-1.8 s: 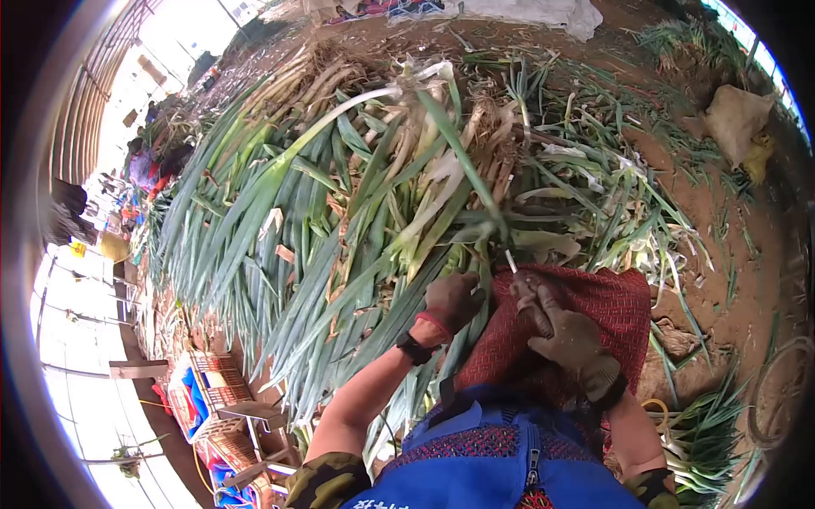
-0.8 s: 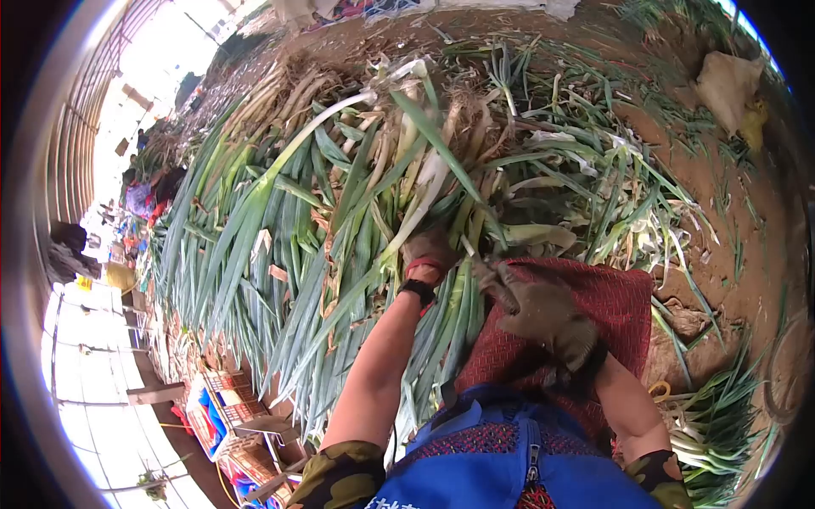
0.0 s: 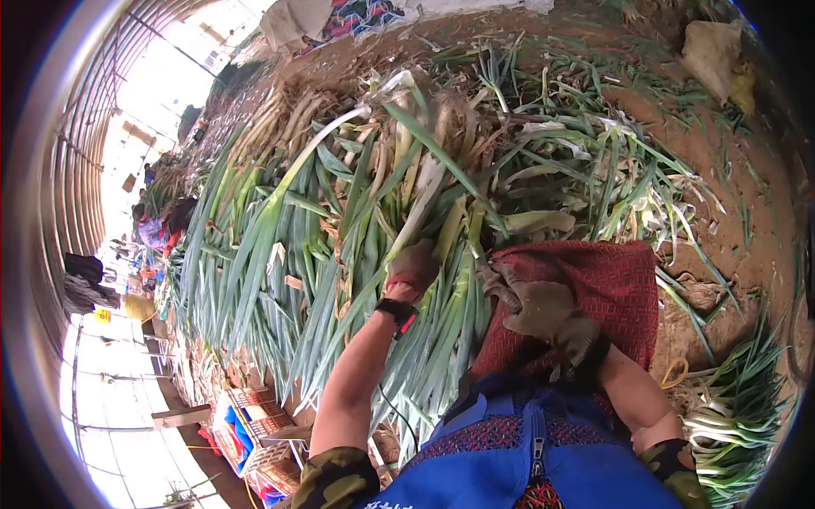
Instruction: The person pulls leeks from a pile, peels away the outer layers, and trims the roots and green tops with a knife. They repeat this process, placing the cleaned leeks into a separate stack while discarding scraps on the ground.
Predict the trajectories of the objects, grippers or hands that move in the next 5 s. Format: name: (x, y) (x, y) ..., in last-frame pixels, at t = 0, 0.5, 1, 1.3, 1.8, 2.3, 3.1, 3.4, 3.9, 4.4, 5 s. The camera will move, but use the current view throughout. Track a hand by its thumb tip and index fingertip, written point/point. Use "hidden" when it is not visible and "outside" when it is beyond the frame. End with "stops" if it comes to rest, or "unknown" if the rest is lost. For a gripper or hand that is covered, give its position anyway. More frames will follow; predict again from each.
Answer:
knife-like metal peeling tool: (495, 281) (491, 302) (490, 291) (494, 251) (494, 238) (482, 275) (463, 287) (458, 285) (471, 275) (495, 265) (498, 277)
loose green leek leaves: hidden hidden (423, 148) (444, 140) (433, 151) (433, 151) (433, 151) (433, 151) (433, 151) hidden hidden
leek: (450, 235) (450, 235) (450, 235) (450, 235) (448, 245) (428, 288) (417, 348) (423, 346) (430, 347) (306, 230) (300, 236)
left hand: (435, 260)/(429, 247) (434, 253)/(429, 250) (367, 112)/(376, 98) (426, 199)/(428, 203) (451, 267)/(443, 260) (442, 301)/(441, 283) (417, 368)/(430, 353) (417, 364)/(437, 351) (413, 362)/(439, 353) (306, 251)/(308, 240) (471, 265)/(458, 259)
right hand: (505, 324)/(508, 270) (508, 337)/(501, 281) (510, 330)/(503, 276) (507, 288)/(503, 231) (504, 275)/(506, 233) (511, 318)/(507, 255) (483, 331)/(478, 271) (479, 320)/(472, 264) (488, 315)/(484, 249) (513, 324)/(511, 275) (519, 325)/(520, 265)

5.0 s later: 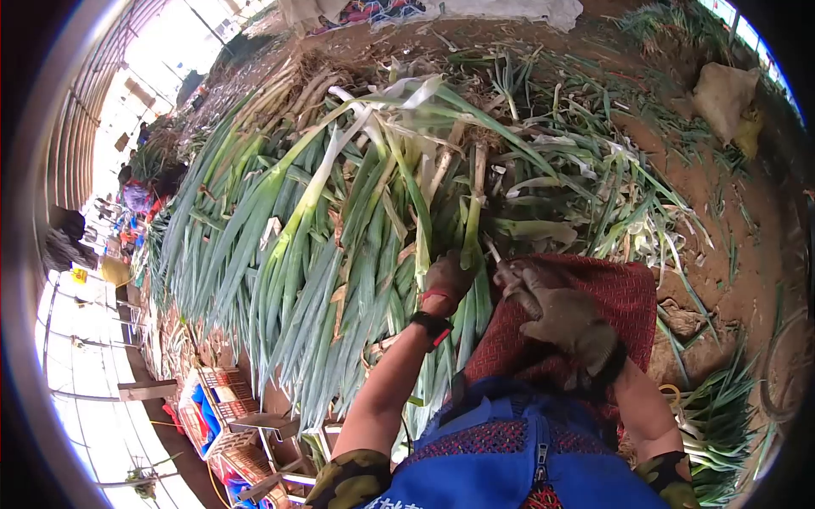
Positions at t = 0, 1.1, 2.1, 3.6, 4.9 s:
knife-like metal peeling tool: (509, 279) (509, 234) (503, 189) (478, 275) (477, 255)
leek: (470, 248) (475, 234) (485, 229) (283, 173) (304, 199)
left hand: (475, 265)/(460, 258) (489, 256)/(470, 253) (502, 244)/(476, 222) (285, 217)/(278, 203) (394, 228)/(393, 231)
right hand: (526, 329)/(531, 270) (513, 267)/(514, 216) (518, 215)/(519, 180) (506, 320)/(500, 260) (500, 318)/(501, 255)

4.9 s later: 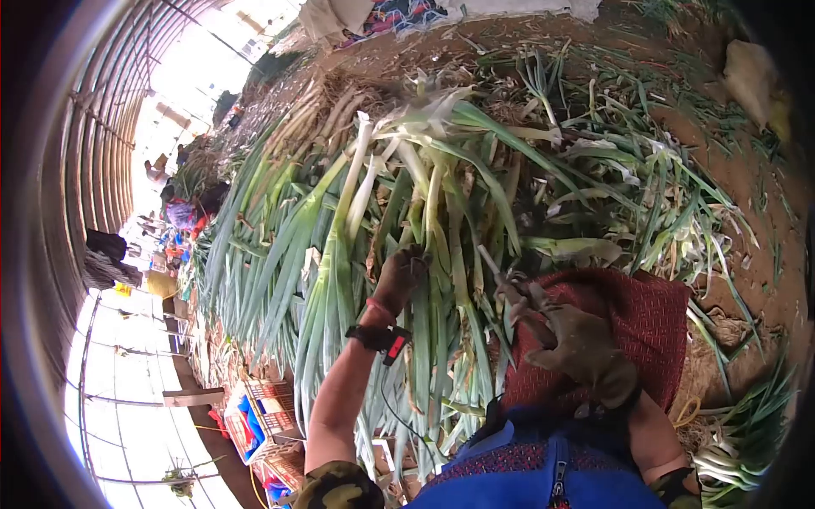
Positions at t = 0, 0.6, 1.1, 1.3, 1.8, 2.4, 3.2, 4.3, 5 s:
knife-like metal peeling tool: (511, 291) (483, 272) (487, 250) (475, 288) (470, 296) (451, 276) (499, 336) (478, 342) (484, 272)
slender leek: hidden hidden (430, 230) (427, 238) (426, 300) (407, 310) (296, 273) stops
slender leek: hidden hidden hidden hidden hidden hidden (453, 306) (426, 327) (432, 334)
left hand: (430, 258)/(428, 259) (431, 255)/(413, 242) (444, 250)/(422, 249) (448, 260)/(429, 248) (447, 327)/(425, 317) (425, 328)/(411, 314) (465, 320)/(458, 319) (444, 337)/(435, 337) (449, 351)/(441, 350)
right hand: (534, 356)/(537, 289) (508, 315)/(501, 255) (506, 296)/(506, 234) (507, 329)/(497, 264) (502, 352)/(494, 287) (480, 317)/(468, 259) (521, 378)/(517, 318) (508, 378)/(496, 319) (498, 309)/(490, 249)

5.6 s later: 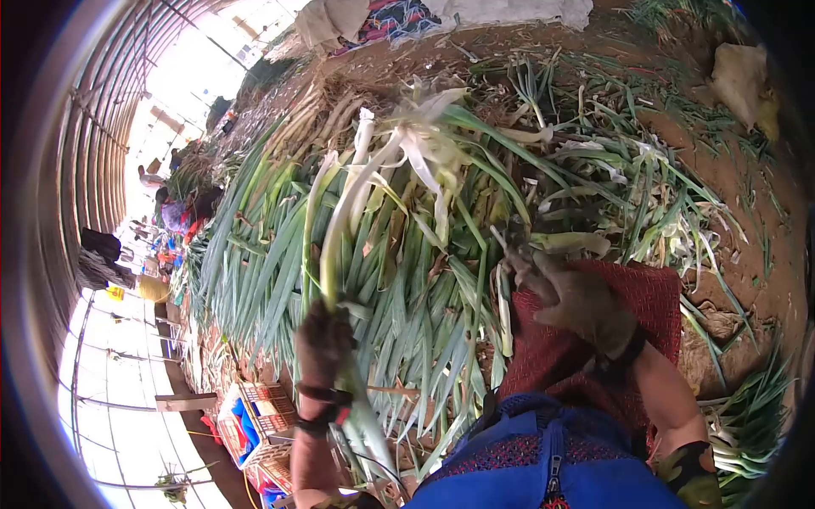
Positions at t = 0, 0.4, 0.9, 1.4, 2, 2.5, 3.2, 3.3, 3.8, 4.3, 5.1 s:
knife-like metal peeling tool: (520, 265) (518, 309) (525, 277) (520, 284) (534, 290) (524, 291) (541, 279) (533, 284) (531, 296) (515, 267) (511, 272)
slender leek: (329, 282) (280, 208) (318, 201) stops
leek: hidden hidden hidden hidden (487, 246) (487, 246) (483, 247) (475, 256) (479, 291) (477, 292) (448, 303)
left hand: (339, 317)/(343, 298) (289, 208)/(277, 193) (471, 250)/(456, 243) (478, 258)/(459, 238) (487, 269)/(480, 256) (427, 176)/(426, 170) (487, 256)/(474, 250) (477, 268)/(466, 263) (478, 303)/(474, 298) (480, 301)/(474, 290) (445, 308)/(448, 303)
right hand: (539, 319)/(539, 254) (535, 339)/(535, 281) (534, 307)/(534, 269) (536, 320)/(536, 276) (548, 328)/(549, 291) (532, 324)/(532, 274) (546, 318)/(554, 272) (545, 330)/(555, 275) (546, 339)/(552, 285) (526, 297)/(528, 239) (512, 315)/(521, 257)

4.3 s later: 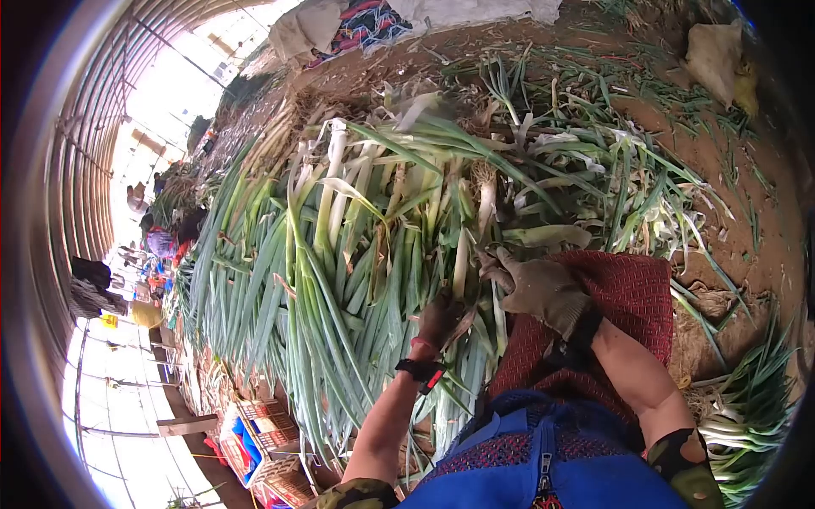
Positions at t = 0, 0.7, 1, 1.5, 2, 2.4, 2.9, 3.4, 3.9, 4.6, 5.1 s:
knife-like metal peeling tool: (490, 265) (487, 270) (480, 267) (476, 264) (498, 317) (486, 331) (491, 325) (494, 325) (490, 311) (475, 238) (474, 237)
leek: (457, 293) (429, 306) (427, 306) (398, 287) (341, 240) stops
thick leek: (483, 232) (483, 232) (483, 232) (483, 232) (483, 232) (452, 286) (462, 292) (442, 266) (455, 286) (448, 280) (442, 279)
left hand: (461, 302)/(455, 291) (426, 312)/(431, 306) (426, 313)/(430, 307) (397, 315)/(398, 291) (379, 260)/(386, 241) (447, 318)/(438, 313) (464, 316)/(450, 305) (457, 292)/(440, 279) (468, 305)/(446, 295) (461, 306)/(447, 294) (458, 303)/(441, 293)
right hand: (504, 294)/(502, 236) (492, 313)/(496, 254) (488, 307)/(490, 249) (502, 312)/(498, 251) (516, 357)/(509, 299) (513, 366)/(502, 315) (513, 365)/(506, 308) (524, 374)/(518, 307) (517, 358)/(509, 297) (493, 274)/(480, 220) (489, 275)/(485, 215)

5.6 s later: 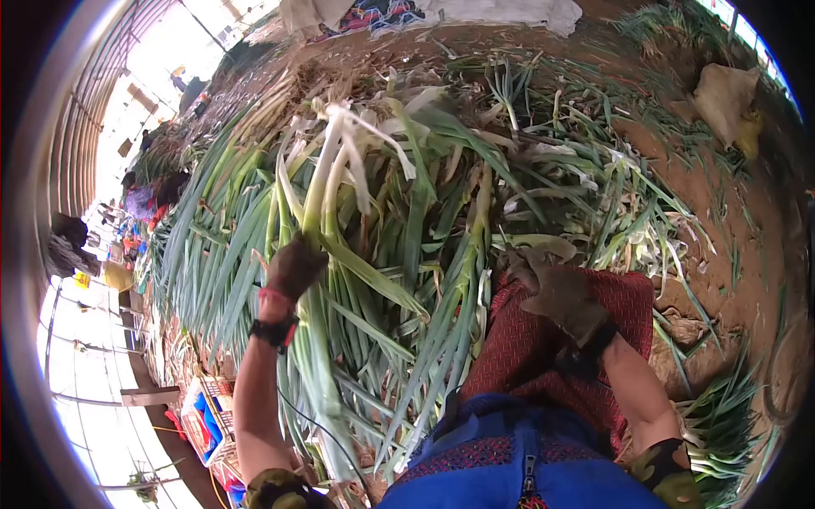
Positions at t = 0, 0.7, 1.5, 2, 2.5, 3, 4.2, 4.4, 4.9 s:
knife-like metal peeling tool: (517, 263) (510, 274) (489, 310) (476, 274) (485, 264) (471, 234) (546, 310) stops
thick leek: (309, 232) (379, 261) stops
thick leek: (479, 229) (472, 230) (446, 282) (437, 305) (441, 306) (444, 302) (487, 291) (503, 293) (501, 332)
left hand: (327, 258)/(308, 240) (481, 249)/(471, 247) (455, 292)/(440, 280) (446, 324)/(433, 310) (449, 321)/(441, 306) (455, 325)/(443, 310) (493, 286)/(502, 272) (501, 286)/(504, 269) (488, 236)/(474, 210)
right hand: (520, 312)/(527, 252) (517, 317)/(521, 259) (498, 355)/(504, 293) (485, 310)/(490, 253) (491, 303)/(495, 248) (479, 268)/(480, 220) (465, 344)/(463, 327) (459, 353)/(457, 347) (468, 356)/(462, 352)

